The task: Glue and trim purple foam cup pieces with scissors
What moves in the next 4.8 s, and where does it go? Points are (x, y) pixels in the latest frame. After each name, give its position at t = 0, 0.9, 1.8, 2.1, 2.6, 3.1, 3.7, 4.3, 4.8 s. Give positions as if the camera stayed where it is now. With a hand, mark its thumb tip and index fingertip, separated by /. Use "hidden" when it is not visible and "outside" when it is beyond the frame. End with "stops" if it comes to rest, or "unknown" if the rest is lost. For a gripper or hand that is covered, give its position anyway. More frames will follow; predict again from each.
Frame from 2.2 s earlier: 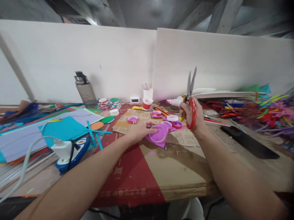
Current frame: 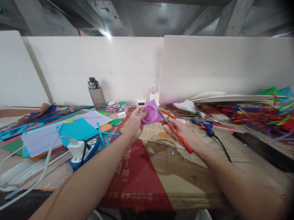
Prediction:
purple foam piece with white cup ring: (150, 113) (151, 114) (151, 114) (151, 114) (152, 115) (151, 115) (156, 111) (154, 112) (155, 114)
left hand: (151, 111)/(147, 108) (153, 112)/(148, 108) (152, 112)/(148, 108) (152, 112)/(148, 108) (154, 113)/(149, 109) (153, 113)/(149, 109) (153, 111)/(152, 112) (155, 113)/(151, 110) (157, 115)/(151, 113)
right hand: (161, 128)/(162, 128) (160, 128)/(161, 127) (161, 128)/(166, 131) (161, 128)/(167, 131) (161, 128)/(166, 131) (161, 128)/(165, 132) (162, 125)/(166, 127) (161, 127)/(163, 127) (160, 128)/(160, 122)

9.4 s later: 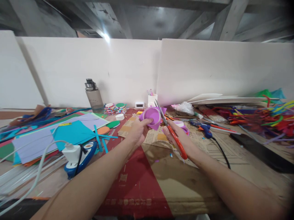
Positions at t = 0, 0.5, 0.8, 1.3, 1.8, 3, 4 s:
left hand: (157, 119)/(153, 115) (157, 119)/(153, 114) (155, 120)/(151, 114) (153, 118)/(150, 113) (154, 118)/(151, 113) (154, 117)/(152, 113) (151, 117)/(149, 113)

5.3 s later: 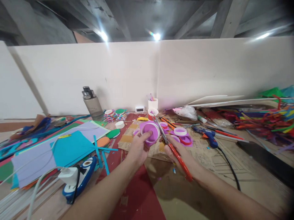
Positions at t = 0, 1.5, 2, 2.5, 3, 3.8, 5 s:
right hand: (160, 149)/(157, 142) (161, 147)/(162, 149) (160, 148)/(165, 152) (162, 147)/(160, 146) (160, 149)/(165, 152) (160, 149)/(159, 145) (160, 148)/(164, 150)

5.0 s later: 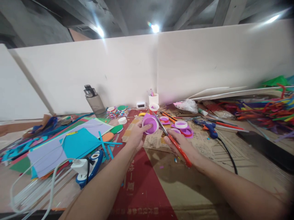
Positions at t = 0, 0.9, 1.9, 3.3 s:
purple foam piece with white cup ring: (150, 125) (151, 125) (155, 118) (152, 122)
right hand: (161, 139)/(165, 141) (162, 138)/(164, 140) (164, 135)/(167, 136) (162, 139)/(158, 133)

